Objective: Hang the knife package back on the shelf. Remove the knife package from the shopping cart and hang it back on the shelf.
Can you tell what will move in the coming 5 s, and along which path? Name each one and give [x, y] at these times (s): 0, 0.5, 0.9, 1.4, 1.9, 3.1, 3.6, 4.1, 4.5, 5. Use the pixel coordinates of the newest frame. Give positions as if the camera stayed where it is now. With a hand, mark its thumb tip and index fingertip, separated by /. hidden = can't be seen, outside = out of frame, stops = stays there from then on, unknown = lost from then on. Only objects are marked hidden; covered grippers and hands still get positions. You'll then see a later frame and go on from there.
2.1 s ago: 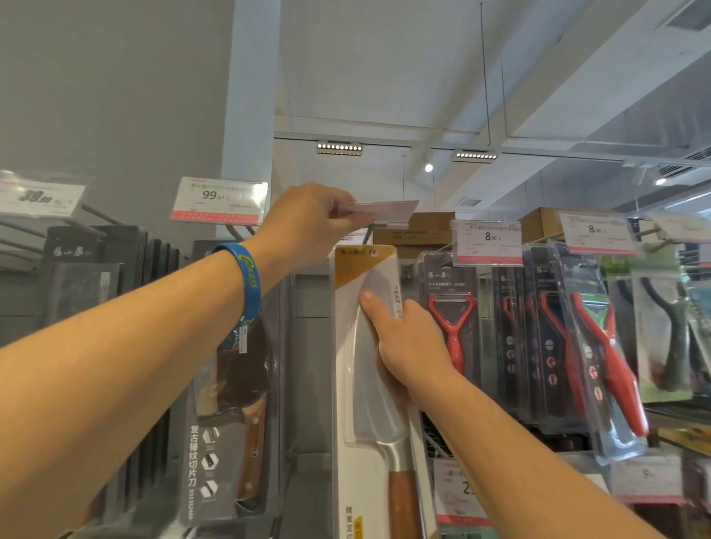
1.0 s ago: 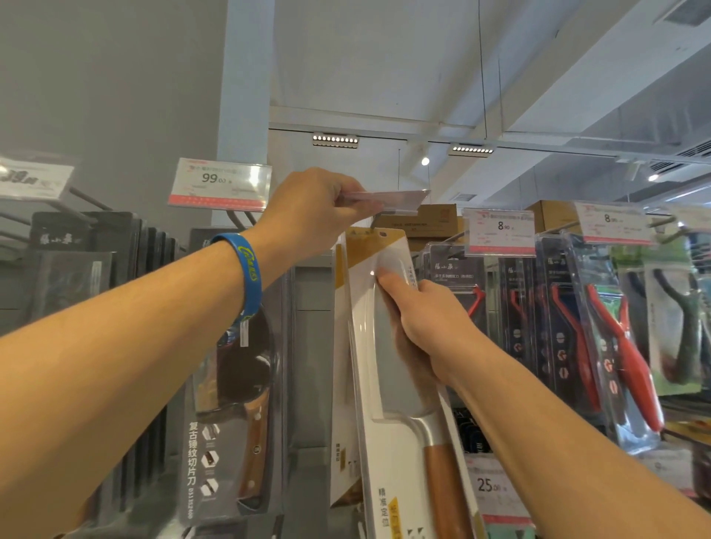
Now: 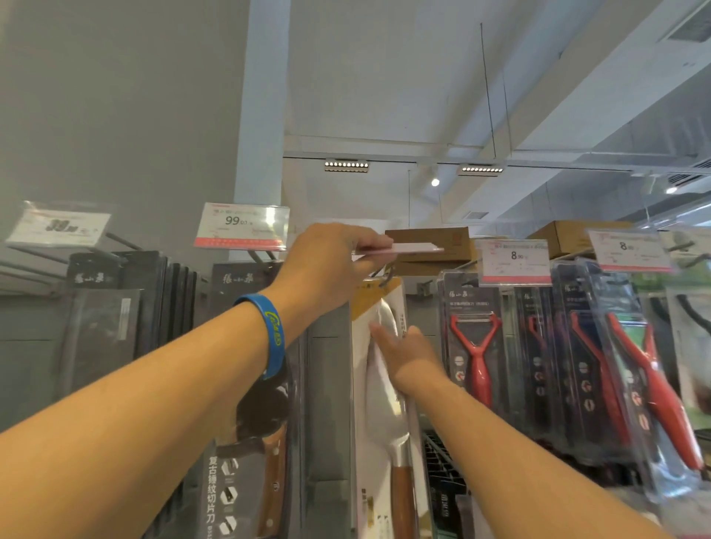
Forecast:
white and red price tag in clear flip holder: [398, 250] [400, 261] [399, 271] stops
left hand: [389, 248]/[391, 234] [374, 296]/[381, 265] outside unknown
right hand: [372, 318]/[394, 335] [385, 355]/[410, 350] outside unknown

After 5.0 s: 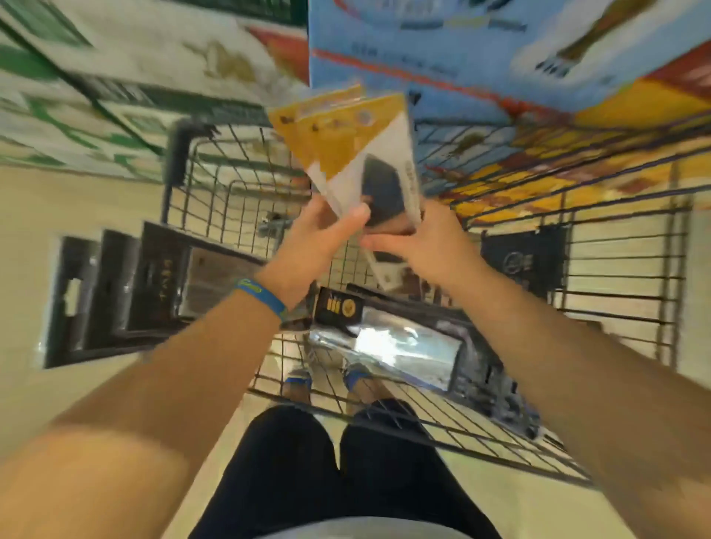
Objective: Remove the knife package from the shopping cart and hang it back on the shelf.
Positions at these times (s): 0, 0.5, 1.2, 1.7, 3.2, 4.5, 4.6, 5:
wood-handled knife in white and yellow package: [383, 206] [697, 91] hidden hidden hidden hidden hidden hidden
wood-handled knife in white and yellow package: [333, 189] outside hidden hidden hidden hidden hidden hidden
left hand: [367, 210]/[361, 192] [384, 7]/outside unknown
right hand: [362, 246]/[371, 221] [672, 54]/outside unknown

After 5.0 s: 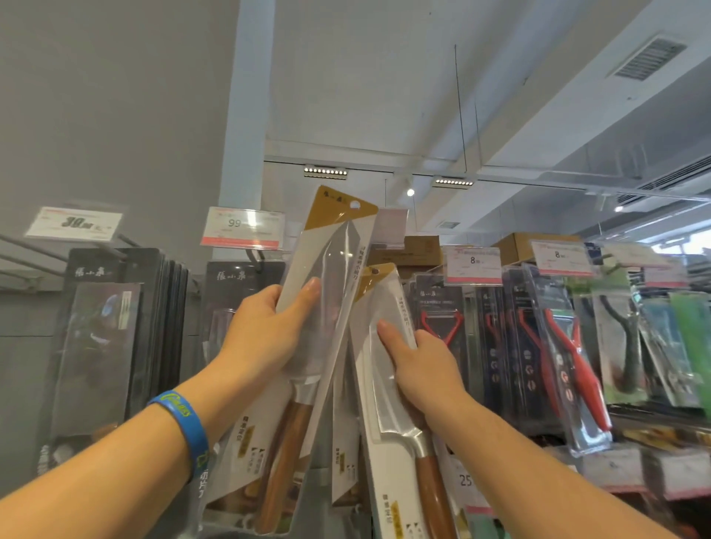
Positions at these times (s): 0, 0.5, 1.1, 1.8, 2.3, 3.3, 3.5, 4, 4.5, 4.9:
wood-handled knife in white and yellow package: [398, 409] [386, 412] [394, 413] [386, 413] [380, 393] [336, 396] stops
wood-handled knife in white and yellow package: [302, 358] [288, 363] [300, 362] [296, 366] [315, 383] [401, 424] [387, 415] [369, 405] [375, 407] [368, 405]
white and red price tag in clear flip holder: [384, 227] [374, 230] [380, 231] [375, 231] [371, 229] [380, 241] [377, 233] [373, 241] [375, 242] [372, 250]
left hand: [315, 279]/[313, 303] [300, 288]/[300, 312] [315, 286]/[310, 314] [310, 294]/[309, 314] [325, 311]/[326, 336] [374, 234]/[366, 231] [367, 226]/[360, 231] [360, 232]/[349, 238] [363, 233]/[351, 240] [360, 241]/[348, 248]
right hand: [385, 319]/[391, 343] [377, 320]/[377, 343] [376, 320]/[380, 345] [374, 325]/[382, 354] [389, 316]/[393, 323] [403, 361]/[410, 373] [388, 346]/[398, 363] [371, 334]/[386, 354] [365, 330]/[380, 351] [364, 343]/[382, 352]

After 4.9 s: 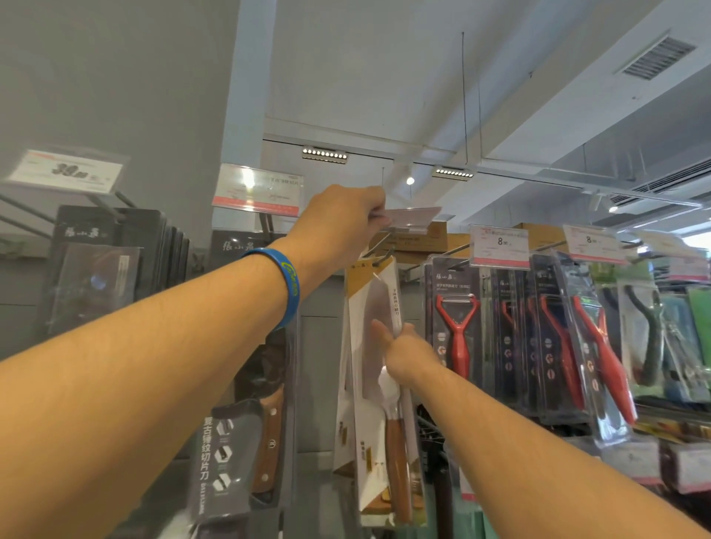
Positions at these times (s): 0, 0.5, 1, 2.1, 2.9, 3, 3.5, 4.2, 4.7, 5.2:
wood-handled knife in white and yellow package: [381, 387] [382, 379] [410, 376] hidden hidden hidden hidden hidden hidden hidden
white and red price tag in clear flip holder: [405, 218] [417, 234] [441, 250] hidden hidden hidden hidden hidden hidden hidden
left hand: [388, 210]/[374, 217] [385, 236]/[382, 231] [383, 437]/[388, 427] unknown
right hand: [379, 323]/[395, 333] [398, 350]/[412, 367] [482, 452]/[478, 468] unknown

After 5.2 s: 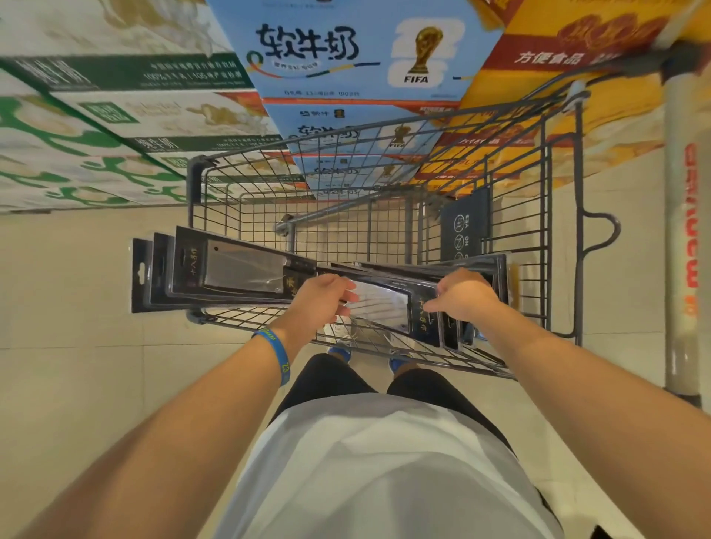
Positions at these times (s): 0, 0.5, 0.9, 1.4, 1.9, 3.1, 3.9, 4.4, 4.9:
steel cleaver in black package: [378, 303] [388, 293] [427, 214] [412, 152] [383, 93] outside hidden hidden hidden
steel cleaver in black package: [402, 291] [436, 298] [479, 265] hidden hidden outside hidden hidden hidden
left hand: [343, 283]/[354, 288] [385, 275]/[365, 228] [455, 227]/[445, 182] [492, 93]/[421, 44] outside outside unknown
right hand: [428, 302]/[444, 309] [427, 273]/[448, 265] [505, 105]/[531, 57] unknown

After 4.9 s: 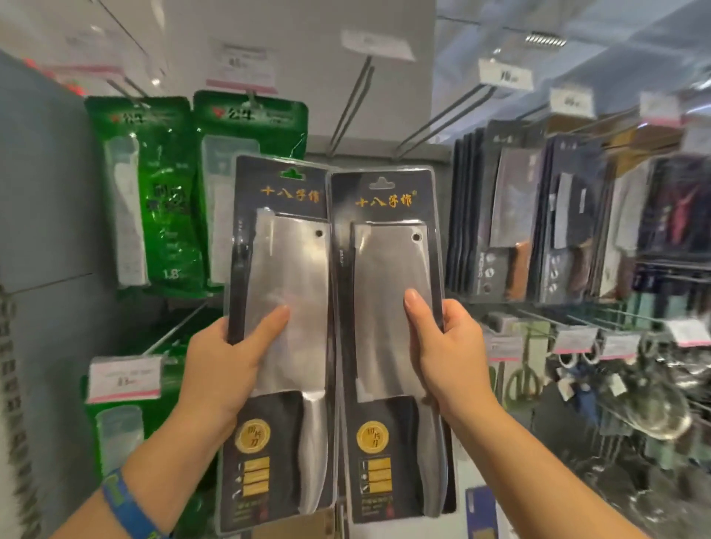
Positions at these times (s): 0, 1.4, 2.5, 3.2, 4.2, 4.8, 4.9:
steel cleaver in black package: [280, 345] [340, 222] [345, 222] [339, 221] [332, 226] [324, 221] [329, 220]
steel cleaver in black package: [393, 345] [461, 193] [463, 199] [457, 202] [452, 201] [440, 203] [438, 205]
clear flip-up label holder: [362, 46] [399, 12] [403, 12] [400, 22] [407, 15] [399, 21] [397, 20]
left hand: [285, 311]/[276, 316] [335, 178]/[330, 210] [339, 182]/[331, 207] [334, 182]/[327, 208] [331, 177]/[328, 208] stops
right hand: [412, 293]/[435, 331] [476, 140]/[486, 180] [482, 141]/[485, 183] [472, 147]/[481, 187] [474, 142]/[488, 189] [463, 146]/[476, 190] [460, 148]/[471, 192]

